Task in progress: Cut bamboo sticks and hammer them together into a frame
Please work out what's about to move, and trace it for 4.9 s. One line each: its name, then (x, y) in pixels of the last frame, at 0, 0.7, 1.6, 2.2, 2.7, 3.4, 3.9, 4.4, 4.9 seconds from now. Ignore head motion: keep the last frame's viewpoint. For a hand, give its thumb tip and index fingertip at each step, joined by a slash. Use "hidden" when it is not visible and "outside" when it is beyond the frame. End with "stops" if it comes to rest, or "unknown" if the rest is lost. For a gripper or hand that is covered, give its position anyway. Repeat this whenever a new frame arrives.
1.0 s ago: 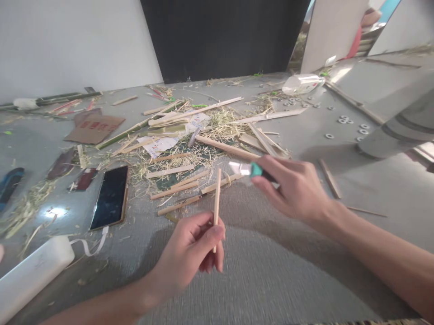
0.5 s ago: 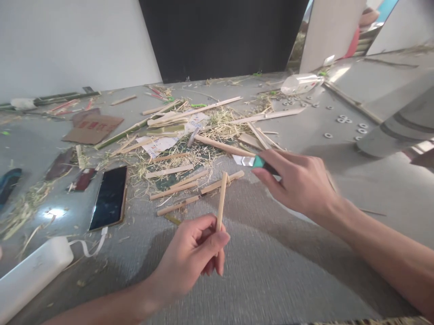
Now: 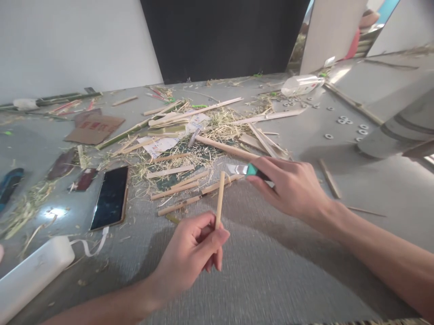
short flat bamboo stick: (219, 211) (220, 214) (208, 214) (200, 210) (200, 210) (200, 214) (199, 211) (202, 211) (214, 213)
green and black utility knife: (253, 171) (256, 168) (260, 195) (250, 218) (249, 220) (246, 232) (246, 232) (246, 240) (239, 207)
left hand: (228, 226)/(220, 244) (228, 222)/(221, 243) (208, 213)/(216, 228) (212, 211)/(218, 217) (209, 212)/(213, 215) (202, 206)/(208, 219) (194, 204)/(207, 215) (218, 217)/(223, 224) (221, 214)/(222, 230)
right hand: (248, 181)/(253, 178) (251, 173)/(260, 179) (245, 198)/(252, 203) (248, 218)/(241, 221) (247, 218)/(239, 220) (241, 223)/(243, 227) (242, 222)/(239, 224) (238, 227)/(241, 231) (235, 219)/(237, 208)

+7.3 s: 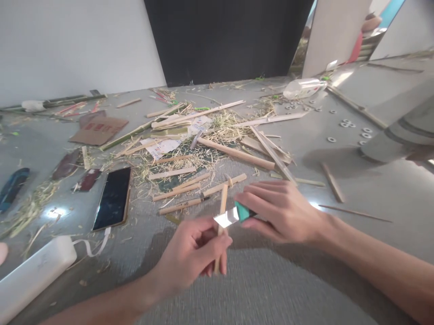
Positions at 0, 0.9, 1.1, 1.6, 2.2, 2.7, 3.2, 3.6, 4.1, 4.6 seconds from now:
short flat bamboo stick: (221, 228) (217, 221) (215, 224) (218, 229) (219, 228) (216, 221) (221, 229) (230, 226) (230, 233) (230, 230)
green and black utility knife: (243, 212) (254, 192) (240, 207) (242, 210) (248, 193) (246, 197) (246, 205) (263, 182) (256, 229) (262, 220)
left hand: (231, 233)/(226, 250) (228, 229)/(224, 247) (226, 228)/(222, 246) (228, 230)/(223, 249) (232, 240)/(226, 260) (225, 225)/(221, 246) (230, 233)/(224, 254) (233, 238)/(231, 258) (230, 238)/(218, 265) (227, 235)/(221, 259)
right hand: (247, 220)/(243, 205) (249, 200)/(249, 193) (238, 212)/(240, 203) (241, 217)/(237, 203) (245, 201)/(246, 193) (240, 210)/(241, 197) (244, 216)/(242, 202) (260, 189)/(257, 187) (245, 227)/(243, 230) (247, 223)/(248, 225)

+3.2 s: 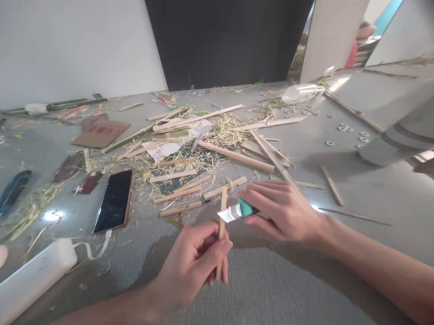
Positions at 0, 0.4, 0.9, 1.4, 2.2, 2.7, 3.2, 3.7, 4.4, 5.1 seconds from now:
short flat bamboo stick: (222, 232) (231, 229) (231, 236) (231, 233) (204, 220) (208, 218) (207, 220) (208, 219) (208, 212) (214, 214)
green and black utility knife: (246, 209) (263, 185) (256, 232) (262, 224) (259, 238) (256, 247) (256, 248) (254, 249) (252, 240) (240, 211)
left hand: (230, 236)/(225, 257) (233, 241)/(232, 261) (231, 241)/(219, 268) (228, 238)/(222, 262) (216, 224)/(220, 226) (218, 224)/(222, 226) (206, 215)/(217, 222) (214, 221)/(219, 226) (219, 220)/(219, 237) (226, 227)/(230, 235)
right hand: (244, 219)/(243, 205) (260, 193)/(257, 191) (246, 230)/(244, 233) (248, 226)/(248, 228) (244, 244)/(246, 243) (244, 248)/(247, 251) (244, 249)/(246, 252) (244, 251)/(245, 251) (239, 242)/(249, 241) (238, 222)/(241, 217)

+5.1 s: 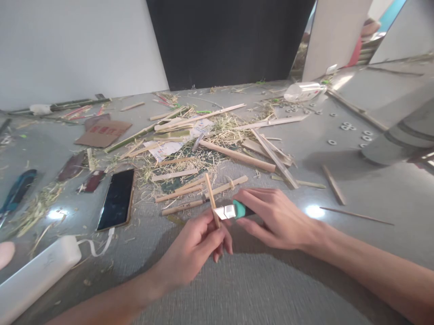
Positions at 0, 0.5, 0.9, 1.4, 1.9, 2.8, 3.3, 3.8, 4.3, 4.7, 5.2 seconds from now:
short flat bamboo stick: (215, 212) (217, 212) (219, 209) (219, 211) (219, 212) (223, 216) (221, 216) (219, 214) (220, 212) (221, 212) (220, 218)
green and black utility knife: (241, 209) (244, 200) (240, 208) (243, 204) (245, 198) (260, 176) (257, 181) (251, 189) (241, 213) (241, 210) (255, 183)
left hand: (226, 225)/(230, 232) (222, 219)/(224, 240) (221, 217)/(224, 241) (224, 219)/(223, 243) (223, 220)/(222, 245) (225, 222)/(223, 244) (225, 222)/(224, 244) (224, 220)/(224, 241) (224, 221)/(223, 244) stops
right hand: (238, 220)/(242, 215) (241, 208)/(241, 201) (238, 218)/(237, 206) (242, 211)/(241, 201) (244, 203)/(246, 196) (254, 186)/(256, 181) (250, 192)/(252, 186) (246, 202)/(246, 193) (242, 214)/(243, 203) (243, 213)/(244, 202) (249, 198)/(249, 189)

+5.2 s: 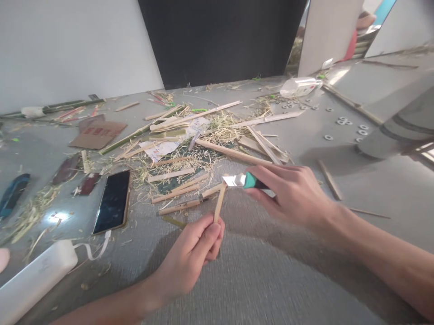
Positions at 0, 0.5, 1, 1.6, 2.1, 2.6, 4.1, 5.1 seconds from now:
short flat bamboo stick: (216, 218) (220, 217) (224, 222) (226, 224) (218, 216) (218, 214) (220, 216) (220, 217)
green and black utility knife: (251, 181) (263, 166) (264, 161) (262, 164) (247, 192) (238, 214) (243, 202) (266, 167)
left hand: (221, 221)/(219, 245) (222, 223)/(219, 249) (223, 227)/(219, 253) (225, 230)/(221, 256) (223, 225)/(220, 250) (221, 222)/(218, 247) (226, 229)/(221, 255) (225, 227)/(220, 253)
right hand: (245, 196)/(246, 187) (256, 175)/(260, 173) (257, 173)/(259, 172) (257, 176)/(259, 175) (243, 201)/(245, 192) (235, 226)/(235, 211) (240, 210)/(242, 198) (258, 175)/(263, 177)

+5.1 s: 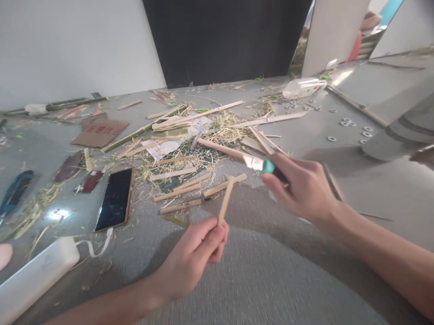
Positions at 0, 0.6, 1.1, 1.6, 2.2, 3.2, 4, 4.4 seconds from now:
short flat bamboo stick: (222, 217) (223, 215) (222, 215) (217, 213) (218, 212) (219, 213) (216, 211) (214, 209)
green and black utility knife: (269, 167) (245, 210) (243, 211) (245, 201) (241, 207) (254, 182) (247, 193) (238, 212)
left hand: (226, 227)/(221, 252) (226, 228)/(222, 253) (227, 226)/(222, 252) (223, 222)/(221, 245) (225, 222)/(222, 245) (224, 221)/(221, 245) (221, 220)/(220, 243) (220, 217)/(219, 240)
right hand: (260, 175)/(266, 177) (241, 221)/(242, 206) (239, 223)/(241, 210) (240, 210)/(243, 200) (237, 215)/(242, 205) (246, 197)/(250, 190) (241, 203)/(247, 197) (234, 223)/(241, 213)

